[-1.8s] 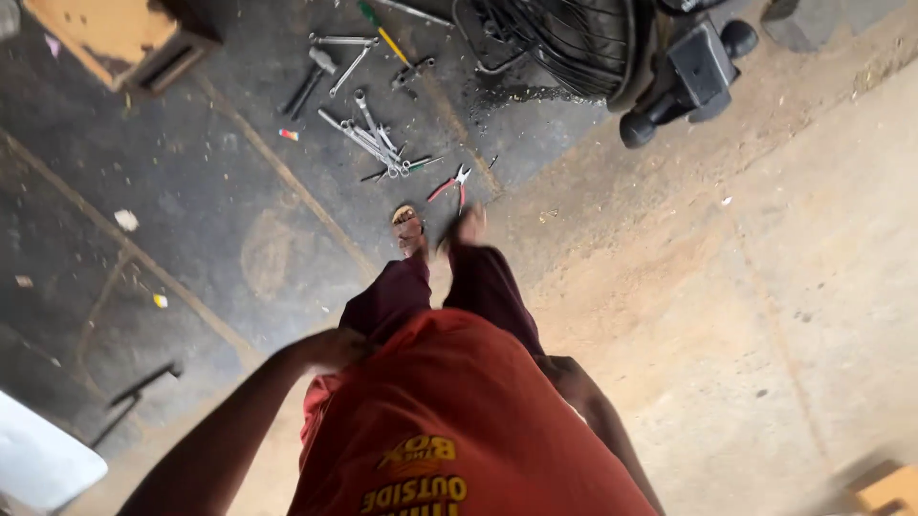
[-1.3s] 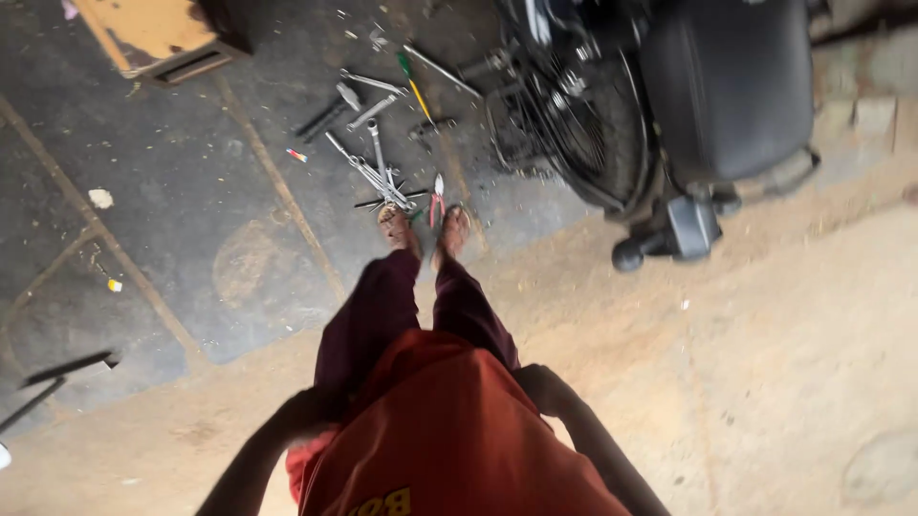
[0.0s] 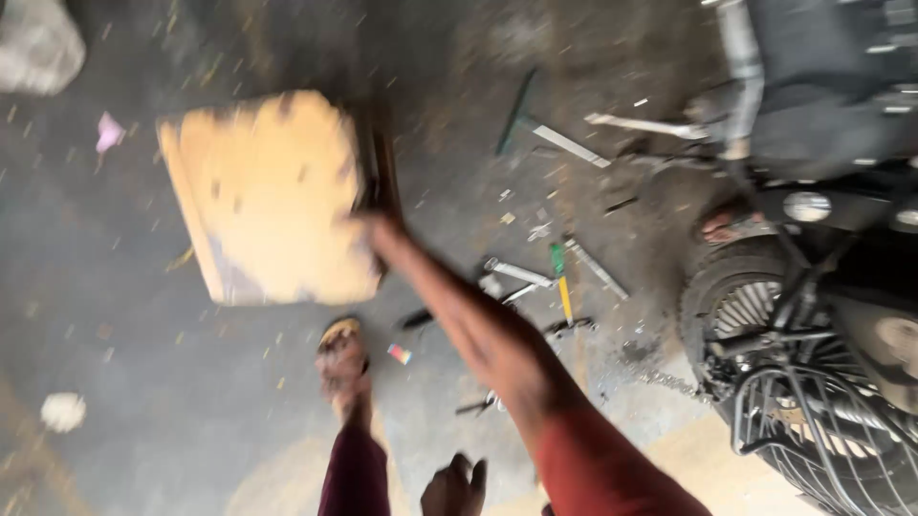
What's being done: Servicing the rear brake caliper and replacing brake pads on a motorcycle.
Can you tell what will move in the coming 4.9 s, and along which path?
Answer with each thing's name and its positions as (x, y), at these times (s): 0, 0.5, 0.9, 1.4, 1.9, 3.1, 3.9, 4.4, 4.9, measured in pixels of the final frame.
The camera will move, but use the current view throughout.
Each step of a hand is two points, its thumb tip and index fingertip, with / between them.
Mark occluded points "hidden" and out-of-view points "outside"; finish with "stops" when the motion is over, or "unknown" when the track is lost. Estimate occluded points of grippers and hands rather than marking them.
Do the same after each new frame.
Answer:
small wooden stool: (275, 198) (535, 476) outside (515, 506) outside outside stops
left hand: (471, 468)/(453, 470) (434, 447)/(406, 448) unknown
right hand: (339, 225)/(347, 188) outside/(537, 465) outside/(482, 504) (497, 463)/(482, 434) (496, 480)/(487, 462) (722, 477)/(707, 455) (705, 504)/(668, 463) outside outside

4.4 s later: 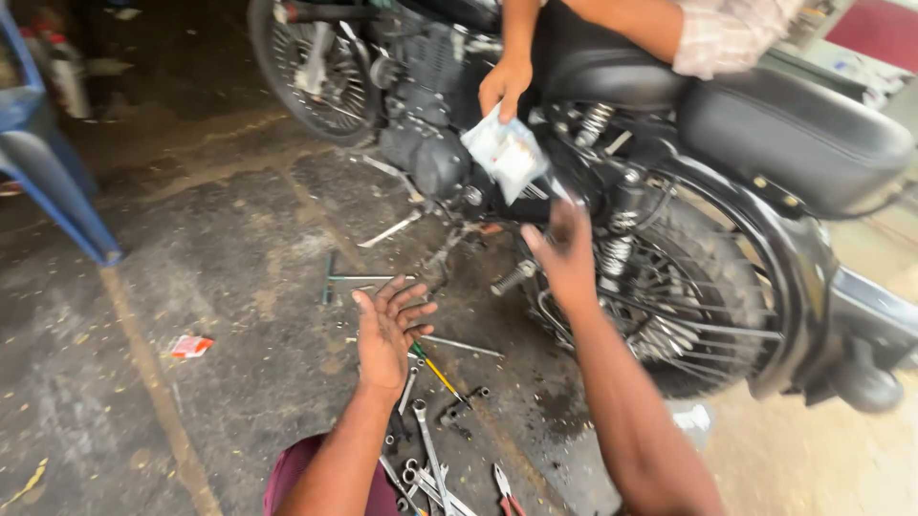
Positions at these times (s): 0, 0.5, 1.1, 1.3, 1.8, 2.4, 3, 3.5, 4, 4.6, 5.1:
plastic packet with red and white label: (505, 152) (511, 278) (587, 402) (591, 408) (584, 430) (560, 408) (594, 503) (582, 414) (578, 412) (562, 398) (563, 419)
left hand: (354, 296)/(405, 278) (463, 309)/(466, 292) (572, 386)/(570, 378) (575, 384)/(563, 390) (575, 394)/(572, 384) (548, 433)/(538, 422) (561, 442)/(570, 463) (565, 410)/(566, 410) (554, 431)/(549, 418) (549, 417)/(540, 402) (529, 407)/(525, 406)
right hand: (526, 235)/(558, 202) (508, 290)/(513, 266) (605, 384)/(609, 385) (597, 391)/(622, 379) (585, 404)/(584, 384) (561, 444)/(566, 429) (593, 443)/(595, 442) (568, 433)/(586, 420) (565, 440)/(582, 423) (551, 424)/(561, 417) (570, 422)/(574, 418)

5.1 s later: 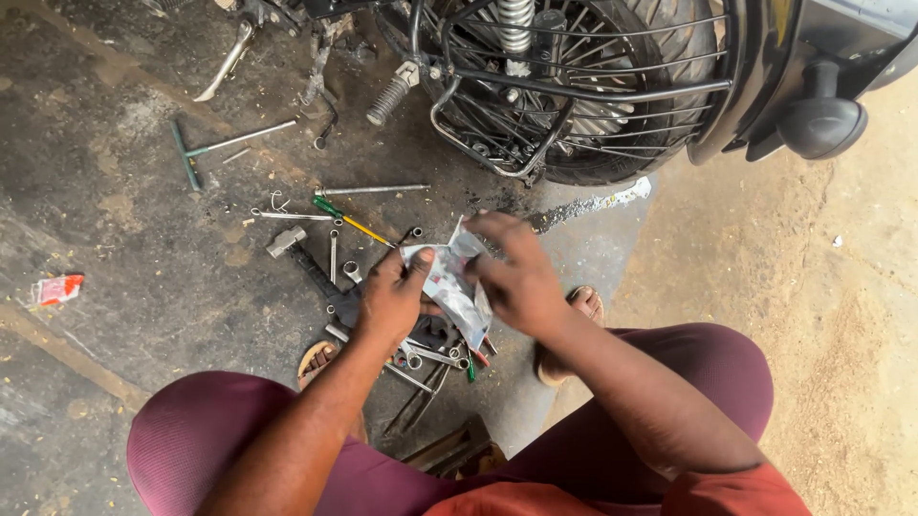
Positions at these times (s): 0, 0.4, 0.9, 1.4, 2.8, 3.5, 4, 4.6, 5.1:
plastic packet with red and white label: (455, 280) (448, 260) (441, 232) (433, 243) (274, 382) stops
small clear plastic sleeve: hidden hidden (521, 230) (555, 237) (476, 282) (475, 256) (473, 283) (468, 289) (439, 271)
left hand: (433, 258)/(434, 254) (433, 252)/(445, 254) (407, 240)/(432, 237) (412, 243)/(422, 232) (459, 305)/(462, 277) (469, 273)/(469, 258) (462, 296)/(452, 272) (445, 282)/(463, 287) (383, 247)/(404, 262)
right hand: (477, 268)/(479, 263) (459, 272)/(464, 251) (540, 230)/(540, 216) (562, 204)/(538, 188) (484, 273)/(480, 256) (481, 274)/(483, 249) (479, 295)/(482, 276) (501, 305)/(507, 302) (512, 278)/(514, 281)

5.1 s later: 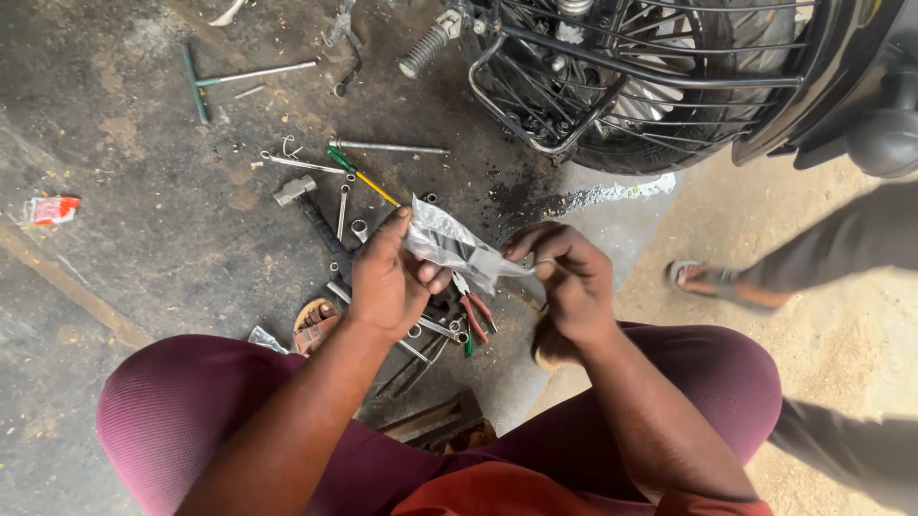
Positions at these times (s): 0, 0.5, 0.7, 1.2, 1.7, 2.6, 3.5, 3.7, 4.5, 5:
small clear plastic sleeve: (459, 247) (471, 272) (477, 254) (482, 267) (474, 270) (470, 273) (478, 259) (487, 260) (476, 271) (470, 284)
thick dark brake pad: hidden hidden hidden hidden hidden (545, 237) (495, 300) (505, 296) (550, 277) (518, 276)
left hand: (401, 213)/(421, 233) (447, 233)/(459, 254) (474, 252)/(471, 248) (468, 260)/(472, 254) (464, 253)/(476, 254) (438, 238)/(487, 259) (462, 251)/(473, 263) (472, 260)/(475, 271) (445, 248)/(449, 264) (453, 278)/(447, 277)
right hand: (537, 264)/(538, 268) (485, 279)/(485, 257) (495, 257)/(497, 250) (507, 266)/(512, 252) (505, 294)/(500, 266) (581, 220)/(578, 216) (504, 298)/(512, 295) (499, 283)/(495, 264) (522, 274)/(525, 267) (500, 275)/(505, 273)

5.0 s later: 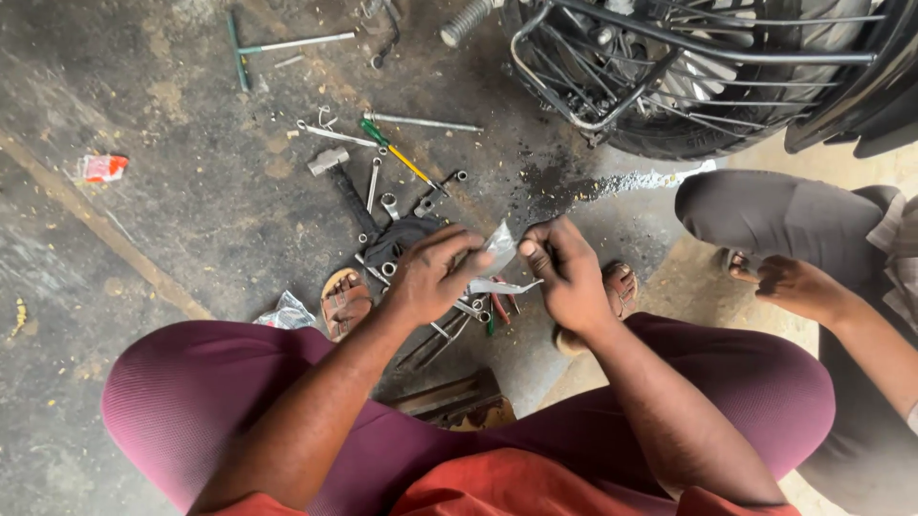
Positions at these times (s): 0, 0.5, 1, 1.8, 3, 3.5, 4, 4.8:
small clear plastic sleeve: (495, 255) (423, 244) (462, 347) hidden hidden hidden hidden (458, 355)
thick dark brake pad: (545, 248) (513, 245) (625, 215) (494, 260) (327, 184) hidden hidden outside
left hand: (479, 247)/(472, 248) (402, 232)/(404, 239) (460, 355)/(442, 330) (468, 262)/(495, 263) (343, 171)/(332, 163) unknown
right hand: (526, 248)/(531, 246) (542, 240)/(546, 238) (657, 181)/(643, 182) (498, 286)/(505, 251) (666, 142)/(657, 128) outside outside (295, 193)/(284, 187)

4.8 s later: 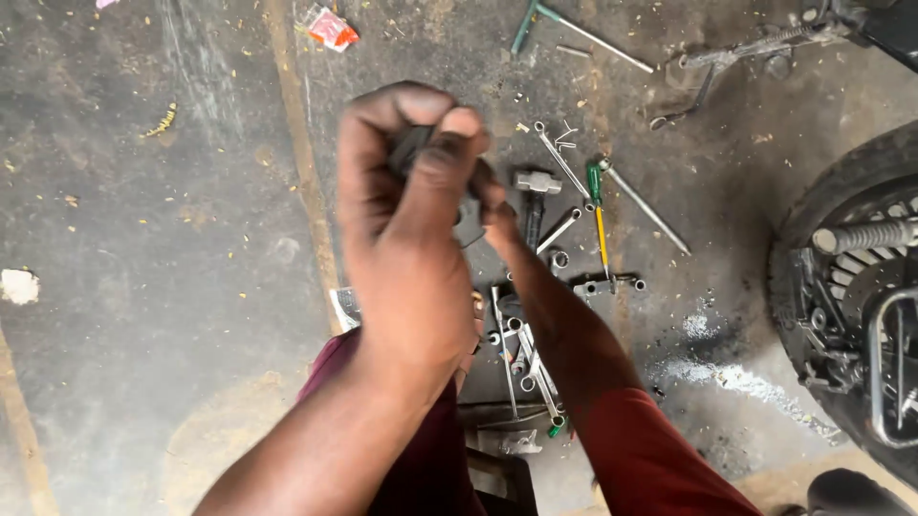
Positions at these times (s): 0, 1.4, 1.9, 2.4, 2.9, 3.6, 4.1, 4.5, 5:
thick dark brake pad: (416, 155) outside (748, 507) (745, 508) (738, 515) (737, 512) outside (721, 493) (696, 466)
left hand: (464, 135)/(450, 136) outside/(795, 484) (753, 515)/(763, 459) (762, 489)/(771, 477) (760, 496)/(761, 489) (766, 492)/(764, 484) (779, 499)/(774, 502) (753, 471)/(736, 464) (729, 443)/(714, 440)
right hand: (483, 194)/(475, 178) outside outside outside outside outside outside outside outside

